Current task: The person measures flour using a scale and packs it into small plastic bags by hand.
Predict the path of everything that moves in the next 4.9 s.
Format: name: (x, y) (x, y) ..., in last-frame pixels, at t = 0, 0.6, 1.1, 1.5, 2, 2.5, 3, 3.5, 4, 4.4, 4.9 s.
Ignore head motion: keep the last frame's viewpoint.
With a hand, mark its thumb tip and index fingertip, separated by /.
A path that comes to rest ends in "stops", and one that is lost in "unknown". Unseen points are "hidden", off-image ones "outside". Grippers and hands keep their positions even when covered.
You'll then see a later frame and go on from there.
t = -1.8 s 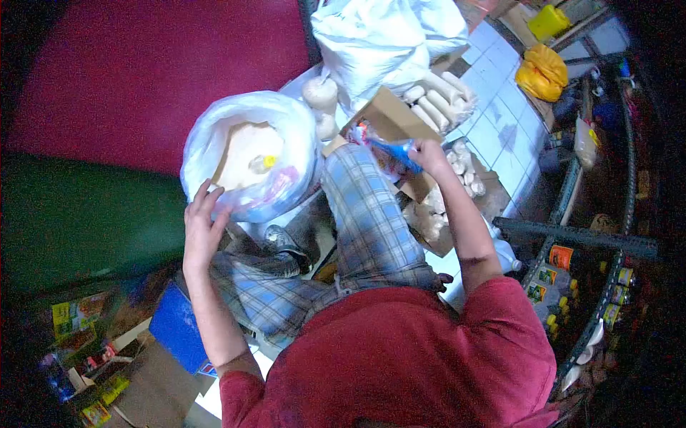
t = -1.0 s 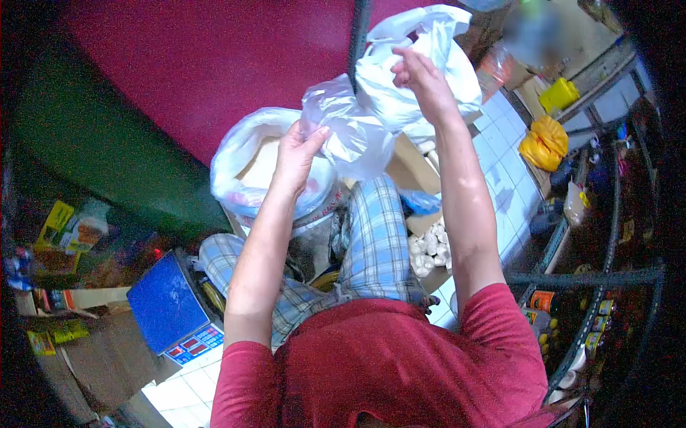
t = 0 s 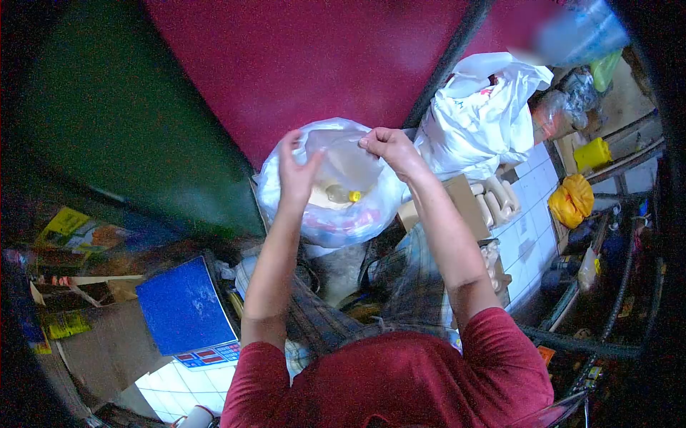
small clear plastic bag: (341, 158) (335, 165) (336, 166) (330, 176) (288, 160) (290, 158) (290, 159) (294, 157) (285, 156) stops
cut plastic bottle scoop with yellow cap: (341, 194) (341, 194) (341, 194) (341, 194) (342, 192) (328, 190) (345, 182) (363, 173) (351, 182) (343, 198) (333, 190)
left hand: (312, 143)/(303, 134) (312, 152)/(315, 150) (317, 177)/(309, 171) (303, 161)/(306, 153) (252, 169)/(255, 151) (260, 164)/(262, 149) (262, 164)/(264, 150) (267, 161)/(270, 147) (260, 164)/(261, 150) (260, 164)/(264, 150) (261, 162)/(268, 143)
right hand: (360, 144)/(362, 147) (353, 160)/(359, 161) (368, 153)/(362, 144) (349, 170)/(353, 166) (346, 188)/(347, 179) (331, 184)/(330, 176) (387, 164)/(390, 150) (367, 164)/(367, 155) (344, 175)/(343, 163) (330, 186)/(328, 179) (331, 197)/(328, 184)

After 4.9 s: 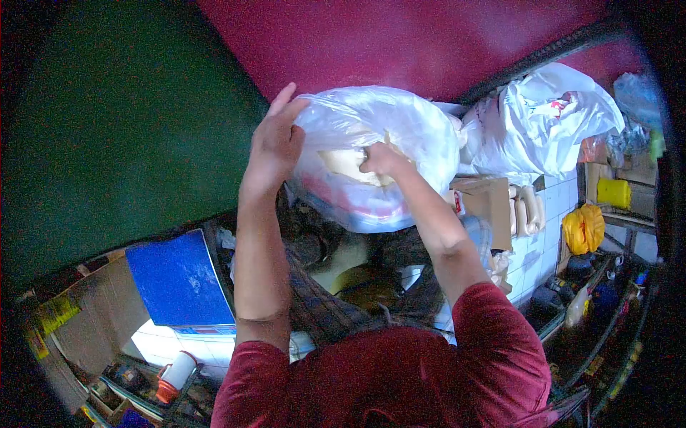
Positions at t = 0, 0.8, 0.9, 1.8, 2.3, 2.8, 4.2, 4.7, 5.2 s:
small clear plastic bag: (334, 124) (371, 153) (373, 156) (339, 131) (351, 126) (350, 136) (342, 131) (335, 144) (339, 159)
cut plastic bottle scoop with yellow cap: (366, 158) (389, 154) (387, 152) (384, 156) (406, 143) hidden hidden (401, 150) (352, 155)
left hand: (292, 128)/(305, 103) (359, 165)/(360, 120) (357, 172)/(364, 122) (313, 151)/(317, 98) (324, 146)/(328, 96) (322, 155)/(331, 102) (311, 141)/(316, 93) (301, 147)/(309, 98) (322, 152)/(327, 109)
right hand: (365, 172)/(364, 154) (413, 160)/(414, 129) (396, 148)/(394, 122) (390, 164)/(395, 148) (419, 159)/(426, 132) (428, 196)/(424, 168) (355, 182)/(353, 160) (422, 173)/(420, 142) (369, 140)/(359, 119)

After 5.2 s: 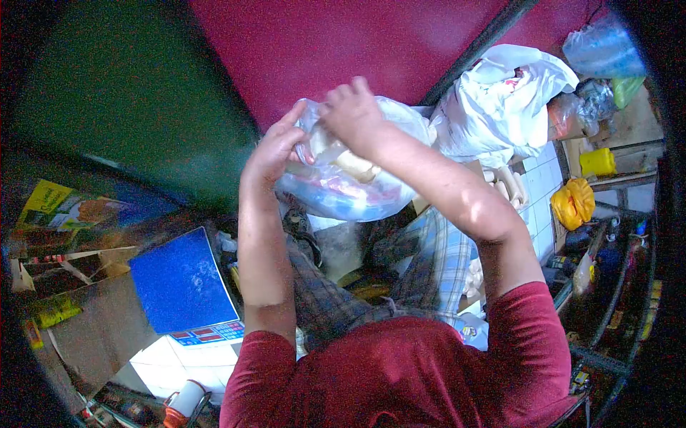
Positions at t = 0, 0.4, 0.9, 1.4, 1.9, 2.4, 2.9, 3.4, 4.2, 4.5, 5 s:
small clear plastic bag: (317, 144) (308, 145) (314, 137) (312, 140) (313, 138) (322, 139) (310, 157) (317, 151) (319, 144) (320, 143) (317, 154)
cut plastic bottle scoop with yellow cap: (325, 133) (323, 128) (366, 145) (375, 142) (376, 136) (378, 129) (324, 126) (381, 140) (364, 141) (359, 141) (326, 134)
left hand: (302, 137)/(304, 109) (290, 143)/(293, 113) (292, 139)/(297, 112) (293, 146)/(296, 118) (293, 145)/(298, 118) (298, 136)/(303, 111) (304, 141)/(300, 117) (298, 150)/(301, 128) (298, 147)/(301, 124) (306, 140)/(304, 118) (307, 144)/(304, 120)
right hand: (338, 124)/(329, 110) (334, 107)/(323, 91) (379, 147)/(372, 131) (385, 135)/(382, 122) (338, 170)/(332, 151) (402, 143)/(396, 121) (323, 127)/(316, 114) (393, 129)/(389, 122) (331, 166)/(326, 152) (374, 153)/(372, 131) (347, 125)/(338, 110)

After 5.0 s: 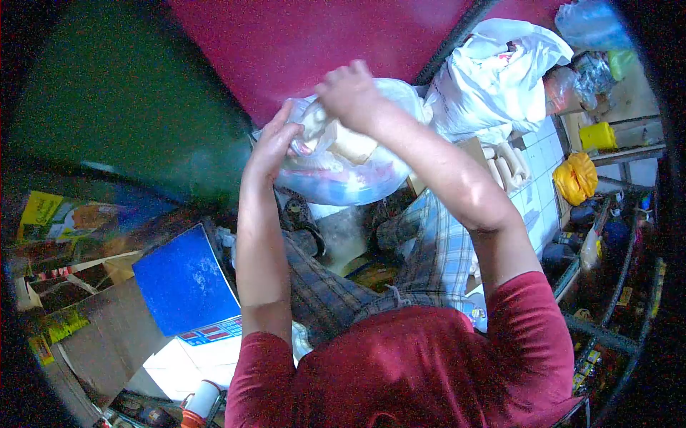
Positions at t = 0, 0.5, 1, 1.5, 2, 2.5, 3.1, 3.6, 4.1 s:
small clear plastic bag: (309, 139) (307, 138) (303, 129) (305, 133) (301, 154) (305, 143) (305, 137) (305, 141) (304, 150)
cut plastic bottle scoop with yellow cap: (316, 118) (372, 116) (339, 148) (354, 125) (306, 126) (368, 127) (339, 144) (356, 114) (307, 116)
left hand: (297, 130)/(293, 107) (293, 138)/(291, 109) (278, 134)/(281, 104) (281, 134)/(282, 105) (287, 140)/(282, 117) (286, 148)/(288, 121) (280, 151)/(291, 117) (290, 152)/(286, 118) (287, 154)/(281, 124)
right hand: (337, 107)/(326, 92) (388, 97)/(379, 86) (342, 151)/(340, 139) (375, 136)/(370, 114) (306, 122)/(298, 108) (382, 117)/(377, 109) (340, 150)/(337, 135) (380, 126)/(371, 101) (320, 105)/(306, 92)

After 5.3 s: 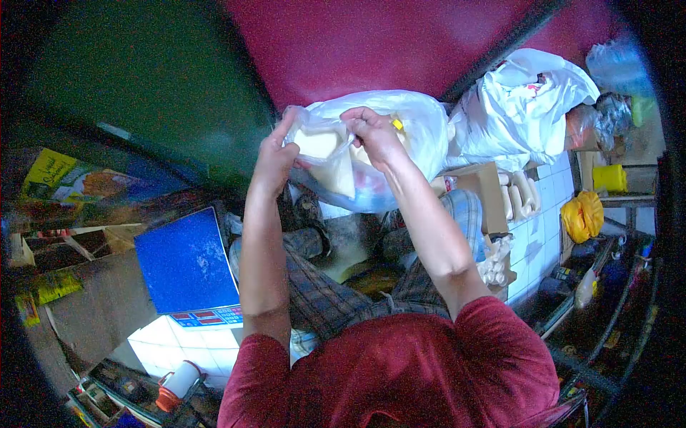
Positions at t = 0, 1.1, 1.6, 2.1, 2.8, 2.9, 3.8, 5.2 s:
small clear plastic bag: (323, 153) (339, 140) (337, 140) (337, 145) (340, 159) (338, 155) (334, 158) (170, 292)
cut plastic bottle scoop with yellow cap: (392, 129) (375, 143) (371, 149) (381, 132) (340, 126) (351, 117) hidden (375, 137)
left hand: (296, 147)/(292, 110) (304, 148)/(300, 107) (306, 152)/(305, 110) (312, 146)/(309, 108) (321, 150)/(313, 110) (320, 152)/(312, 111) (310, 178)/(301, 123) (155, 324)/(125, 309)
right hand: (349, 122)/(343, 114) (379, 145)/(377, 139) (373, 154)/(369, 138) (400, 148)/(400, 123) (352, 116)/(336, 106) (369, 104)/(359, 93) (361, 134)/(359, 130) (388, 134)/(386, 124)

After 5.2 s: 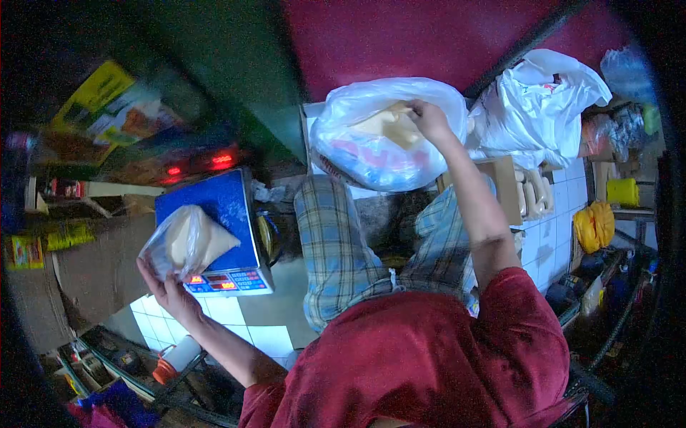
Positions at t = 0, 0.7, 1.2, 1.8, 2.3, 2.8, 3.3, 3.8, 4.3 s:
small clear plastic bag: (189, 243) (191, 242) (191, 240) (181, 258) (174, 267) (175, 271) (172, 264) (188, 241) (189, 244)
cut plastic bottle scoop with yellow cap: (398, 117) (390, 125) (400, 123) (374, 131) (178, 222) (146, 263) (264, 160) (410, 130) (381, 127)
left hand: (169, 272)/(140, 256) (159, 272)/(143, 259) (165, 278)/(144, 260) (173, 284)/(149, 257) (177, 288)/(146, 256) (176, 292)/(144, 261) (166, 287)/(137, 261) (159, 265)/(144, 250) (153, 269)/(140, 258)
right hand: (410, 114)/(408, 106) (393, 133)/(392, 118) (417, 139)/(409, 116) (401, 161)/(381, 115) (211, 239)/(176, 196) (142, 256)/(137, 254) (300, 180)/(271, 138) (431, 130)/(421, 114) (385, 134)/(383, 121)

